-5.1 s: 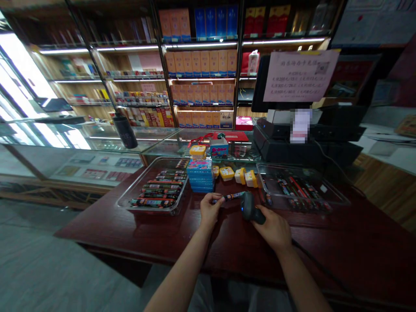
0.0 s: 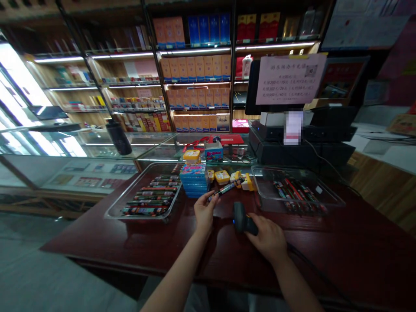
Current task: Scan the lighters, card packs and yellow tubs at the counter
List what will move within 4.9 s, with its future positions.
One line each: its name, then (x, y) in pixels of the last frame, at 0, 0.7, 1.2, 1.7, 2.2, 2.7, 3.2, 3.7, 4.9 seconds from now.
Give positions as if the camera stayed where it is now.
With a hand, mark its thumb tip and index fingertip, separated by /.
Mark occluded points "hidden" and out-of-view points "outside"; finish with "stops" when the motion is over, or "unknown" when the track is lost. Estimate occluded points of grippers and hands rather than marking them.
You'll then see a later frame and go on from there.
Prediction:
black barcode scanner: (242, 220) (244, 220) (241, 227) (241, 223) (243, 220) (244, 222) (243, 223) (243, 223) (252, 227)
black stick lighter with printed label: (227, 188) (221, 194) (220, 193) (221, 194) (203, 202) (140, 204) (150, 204) hidden hidden
left hand: (219, 196)/(215, 192) (209, 198)/(210, 205) (211, 200)/(214, 202) (211, 200)/(214, 202) (186, 197)/(188, 199) (117, 195)/(124, 203) (142, 211)/(147, 207) (144, 210)/(146, 213) (281, 199)/(291, 202)
right hand: (248, 229)/(248, 215) (248, 229)/(249, 215) (239, 242)/(241, 232) (241, 236)/(243, 226) (246, 230)/(249, 218) (246, 232)/(250, 220) (246, 233)/(250, 220) (247, 232)/(250, 219) (250, 226)/(252, 218)

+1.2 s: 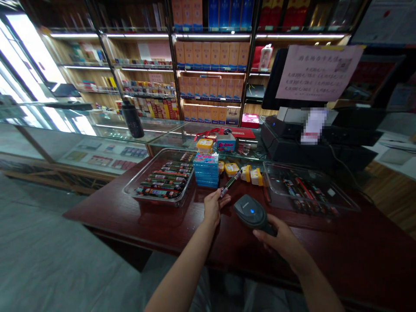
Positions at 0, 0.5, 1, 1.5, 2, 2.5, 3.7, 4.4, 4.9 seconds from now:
black barcode scanner: (254, 216) (253, 213) (252, 211) (253, 213) (252, 214) (252, 214) (261, 218) (261, 219) (251, 210)
black stick lighter with printed label: (231, 183) (232, 184) (217, 189) (154, 184) (163, 186) hidden hidden hidden hidden
left hand: (222, 189)/(224, 190) (222, 188)/(224, 190) (202, 182)/(201, 184) (133, 173)/(138, 182) (156, 191)/(160, 188) (158, 191)/(160, 194) (291, 196)/(301, 199) (291, 191)/(293, 192) (258, 169)/(253, 164)
right hand: (252, 229)/(252, 221) (253, 225)/(254, 216) (255, 220)/(258, 210) (254, 222)/(258, 212) (255, 223)/(258, 212) (256, 222)/(259, 211) (258, 217)/(261, 210) (258, 218)/(260, 212) (257, 219)/(258, 207)

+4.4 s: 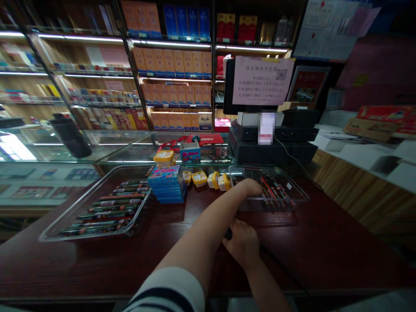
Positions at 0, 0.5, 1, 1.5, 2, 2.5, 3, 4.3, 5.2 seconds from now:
black barcode scanner: (228, 233) (218, 226) (221, 223) (230, 219) (225, 220) (221, 222) (220, 225) (219, 223) (225, 227)
dark red stick lighter: hidden (220, 177) (202, 205) (199, 204) (193, 204) (118, 195) (128, 194) hidden hidden
left hand: (256, 195)/(259, 196) (216, 182)/(213, 176) (200, 212)/(196, 205) (197, 212)/(194, 205) (192, 210)/(190, 204) (94, 195)/(88, 196) (117, 186)/(114, 189) (203, 172)/(206, 170) (244, 199)/(248, 201)

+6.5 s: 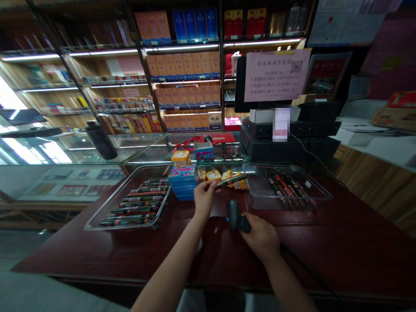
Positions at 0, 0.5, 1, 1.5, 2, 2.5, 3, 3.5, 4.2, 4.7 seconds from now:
black barcode scanner: (236, 218) (239, 216) (236, 217) (239, 218) (236, 217) (237, 220) (236, 220) (235, 218) (241, 219) (245, 220)
red stick lighter: (230, 181) (218, 196) (215, 196) (212, 196) (130, 179) (154, 187) hidden hidden hidden hidden
left hand: (217, 181)/(218, 182) (212, 201)/(208, 197) (211, 202)/(208, 199) (208, 201)/(203, 198) (103, 183)/(90, 182) (141, 181)/(137, 178) (151, 195)/(161, 188) (193, 168)/(198, 157) (290, 195)/(299, 198) (279, 174)/(281, 170)
right hand: (243, 226)/(242, 214) (241, 225)/(243, 214) (230, 232)/(236, 228) (239, 230)/(243, 221) (241, 224)/(243, 216) (242, 227)/(242, 219) (241, 226)/(242, 219) (239, 227)/(242, 213) (251, 224)/(250, 223) (246, 223)/(248, 212)

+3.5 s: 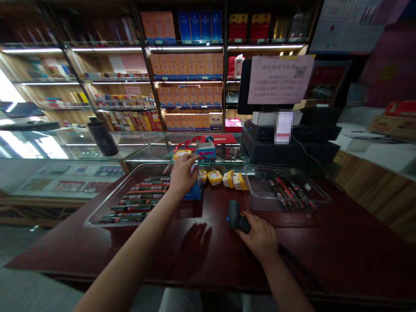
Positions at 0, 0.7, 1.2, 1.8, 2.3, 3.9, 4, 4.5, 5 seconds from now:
black barcode scanner: (237, 218) (242, 219) (247, 220) (240, 221) (243, 233) (244, 222) stops
dark stick lighter with pale label: hidden hidden (283, 176) (219, 196) (221, 196) (143, 197) (149, 198) hidden hidden
left hand: (197, 167)/(202, 157) (291, 197)/(300, 200) (281, 176)/(283, 172) (206, 202)/(207, 200) (208, 204)/(209, 201) (131, 199)/(135, 194) (138, 202)/(144, 197) (141, 197)/(145, 199) (146, 201)/(153, 192)
right hand: (241, 228)/(243, 213) (252, 224)/(252, 224) (248, 224)/(249, 212) (240, 235)/(243, 222) (239, 253)/(242, 241) (252, 230)/(251, 220) stops

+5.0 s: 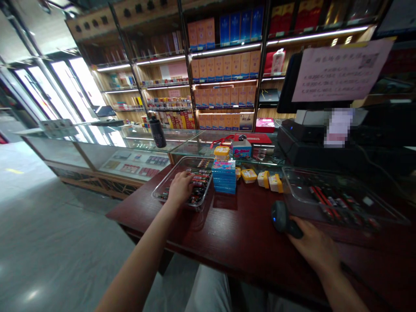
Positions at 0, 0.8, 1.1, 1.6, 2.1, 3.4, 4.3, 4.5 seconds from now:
black barcode scanner: (283, 219) (288, 216) (296, 222) (297, 224) (287, 217) (286, 221) stops
red stick lighter: hidden (327, 191) (316, 188) (296, 184) (277, 179) (256, 193) (184, 173) (190, 174)
left hand: (193, 184)/(198, 177) (314, 190)/(321, 187) (322, 202)/(335, 205) (322, 197)/(327, 200) (272, 183)/(266, 179) (254, 200)/(248, 196) (173, 166)/(162, 164) (181, 166)/(173, 163)

